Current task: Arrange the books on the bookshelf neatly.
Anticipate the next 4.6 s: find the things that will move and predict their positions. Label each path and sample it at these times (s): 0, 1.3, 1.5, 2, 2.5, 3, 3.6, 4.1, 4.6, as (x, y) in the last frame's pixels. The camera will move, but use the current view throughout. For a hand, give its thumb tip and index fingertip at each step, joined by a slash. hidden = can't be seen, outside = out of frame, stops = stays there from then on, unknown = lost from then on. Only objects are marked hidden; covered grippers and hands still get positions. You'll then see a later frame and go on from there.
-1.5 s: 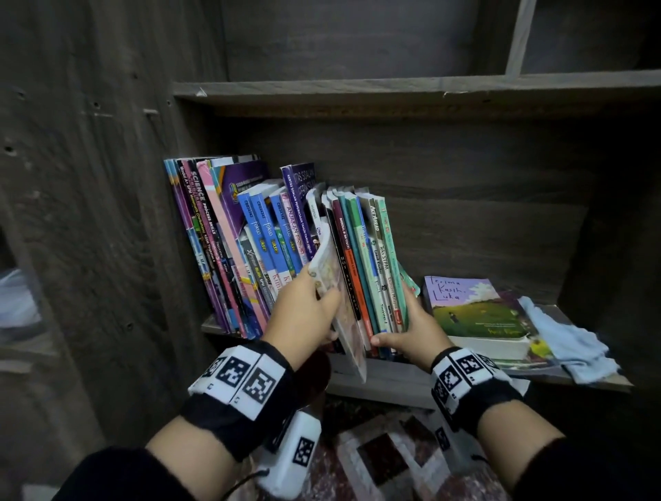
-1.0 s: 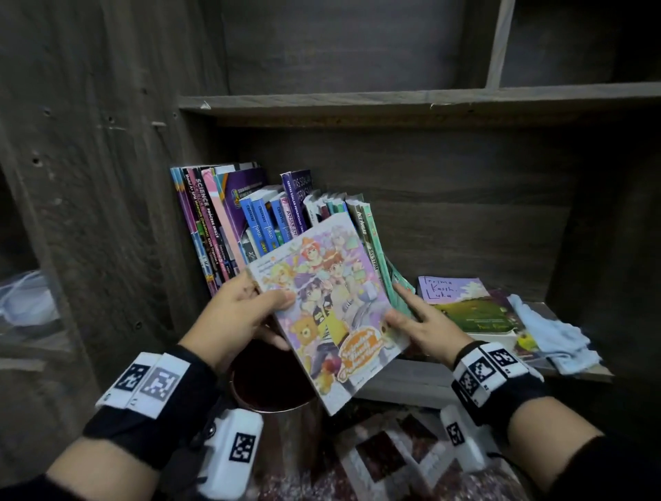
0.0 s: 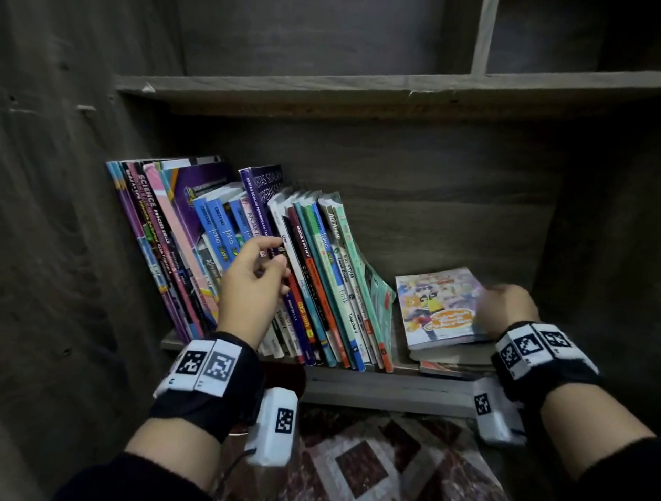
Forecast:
red Cerita Hantu book: (283, 271) (285, 323) (271, 342) (276, 338) (451, 262) (477, 312) stops
bunch of shorter textbooks: (330, 279) (330, 279) (330, 279) (330, 279) (330, 279) (330, 279) (325, 277) (317, 276) (308, 269)
left hand: (277, 254)/(285, 239) (287, 291)/(279, 291) (267, 304)/(261, 292) (236, 320)/(239, 278) (279, 270)/(281, 262) (294, 302)/(286, 314) (290, 308)/(279, 312) (278, 295)/(271, 274) (264, 263)/(232, 222)
right hand: (482, 299)/(488, 298) (370, 280)/(358, 298) (377, 287)/(365, 289) (358, 312)/(352, 303) (483, 269)/(479, 273) (404, 266)/(403, 264) (375, 268)/(349, 282) (360, 256)/(340, 268) (286, 283)/(338, 217)

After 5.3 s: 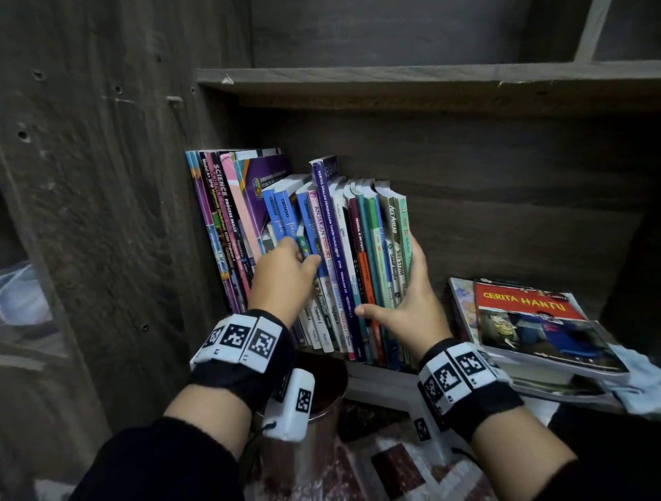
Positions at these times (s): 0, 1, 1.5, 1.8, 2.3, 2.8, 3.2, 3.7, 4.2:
Newsflash comic book: (305, 253) (285, 300) (303, 318) (419, 317) (537, 311) (536, 297) stops
purple STPM Pengajian Am book: (337, 253) (337, 253) (337, 253) (337, 253) (337, 253) (337, 253) (331, 251) (318, 226) (310, 265)
bunch of shorter textbooks: (376, 269) (374, 274) (377, 275) (377, 275) (377, 275) (377, 275) (371, 287) (370, 289) (374, 297)
left hand: (319, 251)/(303, 258) (275, 307)/(282, 299) (276, 336)/(274, 311) (372, 311)/(374, 302) (342, 271)/(343, 264) (309, 226)/(307, 199) (324, 170)/(311, 155) (339, 245)/(324, 247) (342, 310)/(329, 294)
right hand: (353, 308)/(406, 230) (367, 326)/(406, 261) (415, 297)/(409, 264) (470, 298)/(457, 296) (585, 302)/(581, 315) (423, 250)/(427, 212) (333, 223)/(327, 182) stops

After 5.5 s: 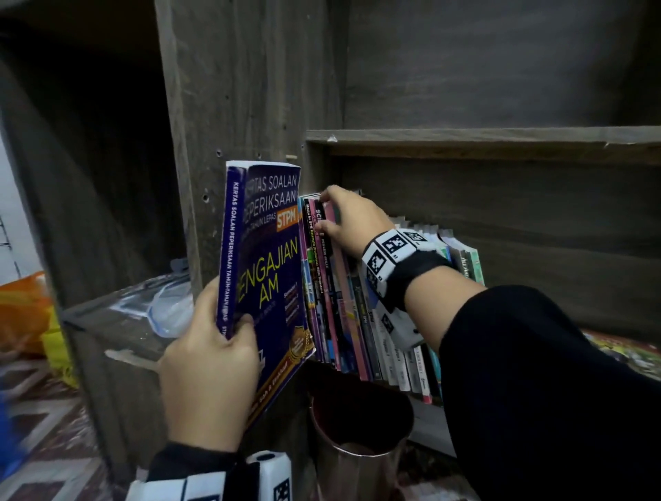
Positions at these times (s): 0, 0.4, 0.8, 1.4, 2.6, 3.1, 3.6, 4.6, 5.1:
purple STPM Pengajian Am book: (266, 279) (277, 283) (279, 263) (249, 263) (273, 241) (199, 192) (185, 187) (231, 192) (254, 194)
bunch of tall workbooks: (333, 284) (350, 294) (351, 299) (351, 304) (338, 254) stops
bunch of shorter textbooks: (408, 336) (424, 342) (422, 331) (437, 337) (478, 300) stops
left hand: (249, 312)/(236, 270) (252, 303)/(247, 291) (257, 295)/(244, 264) (241, 291)/(222, 271) (290, 312)/(279, 315) (6, 334)/(51, 346) (182, 265)/(193, 265) unknown
right hand: (316, 221)/(320, 197) (339, 217)/(341, 198) (331, 247)/(323, 243) (344, 269)/(333, 255) (351, 267)/(354, 260) (350, 264)/(352, 260) (354, 263)/(358, 260) (356, 264)/(360, 255) (360, 267)/(366, 258)

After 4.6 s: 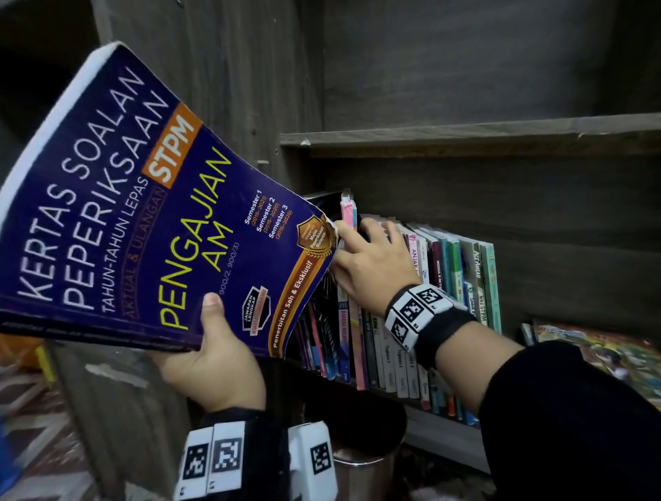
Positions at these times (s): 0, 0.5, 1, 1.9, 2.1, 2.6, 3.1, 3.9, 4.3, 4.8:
purple STPM Pengajian Am book: (174, 201) (197, 203) (317, 267) (316, 268) (314, 262) stops
PT3 Bahasa Melayu book: hidden hidden hidden hidden hidden (331, 330) (336, 329) (319, 347) (323, 384) (551, 289)
right hand: (335, 268)/(338, 258) (338, 271)/(344, 262) (339, 269)/(347, 265) (339, 280)/(324, 247) (344, 280)/(320, 243) (340, 279)/(319, 243) (345, 279)/(325, 243) (370, 334)/(334, 288) (357, 420)/(374, 339) (601, 313)/(593, 312)

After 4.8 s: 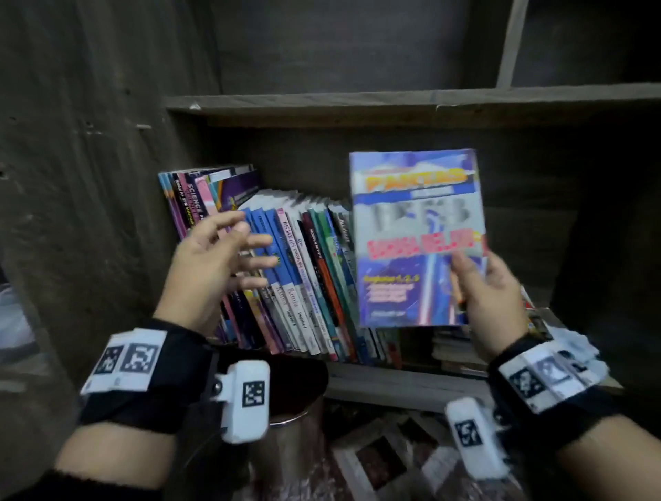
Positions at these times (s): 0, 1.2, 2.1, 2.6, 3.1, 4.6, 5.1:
PT3 Bahasa Melayu book: (418, 238) (451, 291) stops
yellow Cerita Hantu book: hidden (182, 279) (165, 283) (158, 320) (272, 314) (415, 298) (415, 298)
green Concise book: hidden hidden hidden (189, 253) hidden (191, 267) (184, 277)
left hand: (244, 221)/(247, 211) (202, 256)/(181, 214) (190, 281)/(160, 261) (168, 315)/(171, 284) (262, 325)/(259, 282) (195, 257)/(190, 218) (191, 252)/(175, 243)
right hand: (455, 254)/(449, 254) (190, 226)/(167, 199) (202, 240)/(177, 206) (262, 351)/(262, 317) (333, 311)/(321, 300) (222, 257)/(199, 212) (226, 268)/(210, 219)

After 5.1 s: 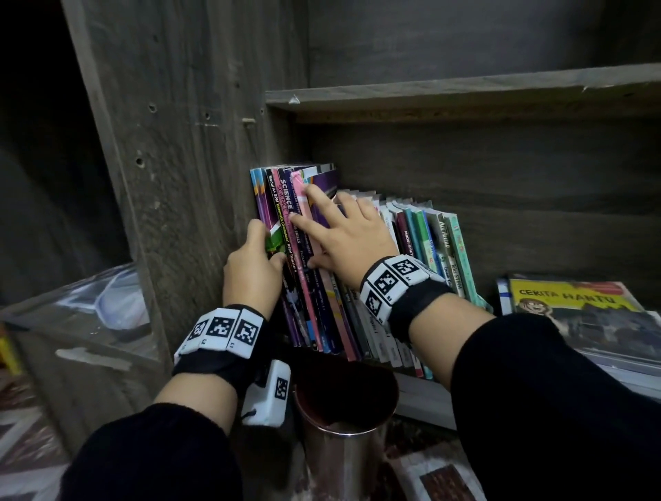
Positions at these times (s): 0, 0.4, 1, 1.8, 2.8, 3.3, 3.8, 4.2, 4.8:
purple STPM Pengajian Am book: (316, 289) (316, 289) (316, 289) (316, 289) (316, 289) (316, 289) (311, 269) (309, 258) (293, 236)
green Concise book: (284, 274) (280, 299) (288, 336) (616, 289) (540, 285) stops
bunch of tall workbooks: (302, 263) (302, 263) (302, 263) (302, 263) (296, 263) (295, 260) (287, 255) (292, 249) (288, 241)
left hand: (282, 248)/(268, 238) (277, 264)/(255, 252) (248, 291)/(252, 277) (270, 270)/(271, 257) (287, 318)/(278, 322) (325, 324)/(303, 324) (297, 318)/(277, 323) (326, 287)/(310, 271) (313, 267)/(299, 271)
right hand: (313, 267)/(300, 216) (313, 265)/(299, 214) (367, 365)/(374, 296) (656, 291)/(653, 311) (277, 203)/(264, 165) (282, 199)/(268, 161) (294, 204)/(287, 165) (362, 352)/(357, 336) (313, 370)/(320, 337)

